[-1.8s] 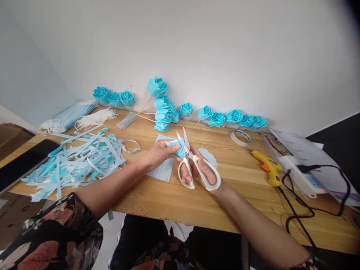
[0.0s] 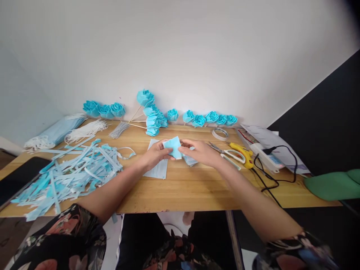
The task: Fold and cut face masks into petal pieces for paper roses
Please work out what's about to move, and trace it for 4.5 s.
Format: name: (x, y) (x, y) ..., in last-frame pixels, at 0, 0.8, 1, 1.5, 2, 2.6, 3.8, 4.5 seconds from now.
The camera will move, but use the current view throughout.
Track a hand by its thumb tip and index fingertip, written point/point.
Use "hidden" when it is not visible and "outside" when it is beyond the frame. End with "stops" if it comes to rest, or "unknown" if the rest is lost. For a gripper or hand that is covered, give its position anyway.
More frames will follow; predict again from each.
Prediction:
folded blue mask piece: (173, 147) (177, 154) (176, 154) (179, 158) (178, 155) (179, 156) (178, 157) (180, 148)
left hand: (176, 149)/(177, 144) (176, 152)/(178, 152) (174, 150)/(176, 152) (179, 156)/(175, 138) (180, 152)/(175, 159) (179, 153)/(174, 158) (176, 152)/(175, 157) (178, 150)/(173, 157)
right hand: (180, 147)/(179, 146) (192, 137)/(185, 136) (181, 151)/(174, 152) (187, 147)/(180, 137) (181, 149)/(184, 153) (182, 149)/(180, 149) (181, 152)/(180, 152) (187, 143)/(188, 145)

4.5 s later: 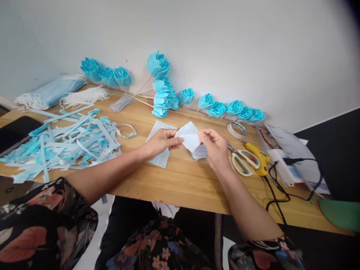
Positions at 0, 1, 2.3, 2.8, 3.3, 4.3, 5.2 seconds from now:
folded blue mask piece: (188, 137) (183, 140) (184, 135) (185, 134) (185, 139) (214, 136) hidden
left hand: (186, 140)/(179, 146) (184, 137)/(180, 142) (184, 130)/(182, 143) (185, 137)/(178, 140) (181, 139)/(178, 144) (184, 143)/(189, 129) (197, 177)/(202, 165)
right hand: (199, 133)/(198, 135) (193, 139)/(191, 134) (195, 137)/(197, 142) (195, 136)/(195, 134) (195, 138)/(189, 135) (222, 129)/(216, 130) (206, 144)/(199, 140)

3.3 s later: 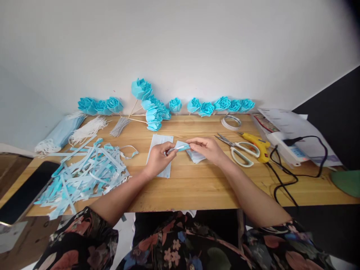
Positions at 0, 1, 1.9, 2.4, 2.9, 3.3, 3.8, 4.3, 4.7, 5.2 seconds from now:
folded blue mask piece: (181, 148) (206, 139) hidden hidden hidden hidden hidden hidden hidden hidden
stack of cut mask squares: (195, 155) (195, 155) (195, 155) (195, 155) (195, 155) (195, 155) (193, 154) (189, 149) (190, 149) (190, 152)
left hand: (177, 150)/(175, 154) (179, 153)/(181, 139) (200, 180)/(203, 167) (199, 167)/(201, 163) (199, 172)/(203, 161) (200, 175)/(200, 163) (191, 154)/(193, 148) (188, 150)/(182, 130) (188, 154)/(183, 134) (188, 154)/(183, 133)
right hand: (189, 145)/(184, 143) (210, 133)/(206, 133) (202, 147)/(195, 143) (203, 146)/(196, 144) (204, 146)/(197, 144) (204, 146)/(203, 139) (196, 151)/(196, 147) (190, 151)/(183, 134) (191, 153)/(189, 130) (187, 155)/(193, 129)

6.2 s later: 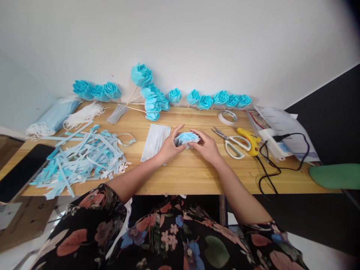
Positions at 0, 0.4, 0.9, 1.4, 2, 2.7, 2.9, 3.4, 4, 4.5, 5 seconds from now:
left hand: (187, 146)/(184, 125) (188, 146)/(184, 124) (188, 147)/(185, 124) (182, 145)/(187, 125) (182, 146)/(182, 122) (182, 147)/(183, 125) (185, 144)/(184, 126) (184, 144)/(186, 125) (187, 147)/(185, 148) (192, 142)/(192, 141) (188, 137)/(187, 141)
right hand: (189, 143)/(189, 130) (188, 145)/(187, 130) (185, 145)/(187, 129) (187, 145)/(186, 136) (186, 146)/(187, 137) (187, 146)/(188, 141) (188, 144)/(191, 143) (191, 143)/(190, 140) (197, 137)/(195, 137) (196, 137)/(197, 142) (192, 140)/(192, 137)

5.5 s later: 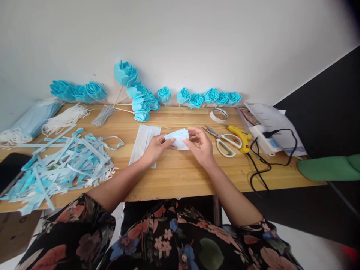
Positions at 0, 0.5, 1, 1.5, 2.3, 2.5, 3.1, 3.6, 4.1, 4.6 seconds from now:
left hand: (177, 139)/(179, 139) (178, 140)/(179, 141) (179, 143)/(179, 142) (178, 144)/(176, 144) (175, 149)/(172, 123) (176, 150)/(174, 124) (174, 146)/(174, 124) (171, 145)/(171, 123) (169, 134)/(169, 129) (169, 135)/(167, 135)
right hand: (184, 140)/(187, 130) (186, 139)/(188, 133) (185, 139)/(186, 138) (179, 146)/(183, 129) (177, 149)/(180, 128) (176, 149)/(181, 125) (175, 147)/(181, 124) (179, 146)/(179, 128) (179, 146)/(179, 129) (177, 147)/(177, 131)

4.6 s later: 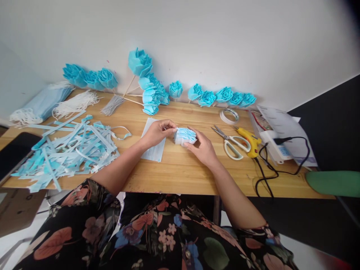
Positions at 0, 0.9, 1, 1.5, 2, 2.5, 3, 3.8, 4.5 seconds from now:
stack of cut mask squares: (185, 136) (186, 137) (185, 137) (184, 137) (182, 136) (187, 140) (186, 140) (187, 144) (185, 135)
left hand: (178, 130)/(176, 130) (181, 140)/(181, 135) (181, 141)/(183, 132) (182, 136)/(182, 121) (178, 134)/(177, 115) (184, 147)/(187, 147) (176, 132)/(180, 130) (182, 139)/(183, 139) (182, 137)/(181, 130)
right hand: (184, 143)/(186, 127) (186, 140)/(188, 138) (185, 141)/(187, 138) (188, 141)/(192, 123) (190, 140)/(185, 139) (194, 136)/(190, 136) (201, 132)/(197, 127) (186, 141)/(184, 139) (187, 140)/(185, 130)

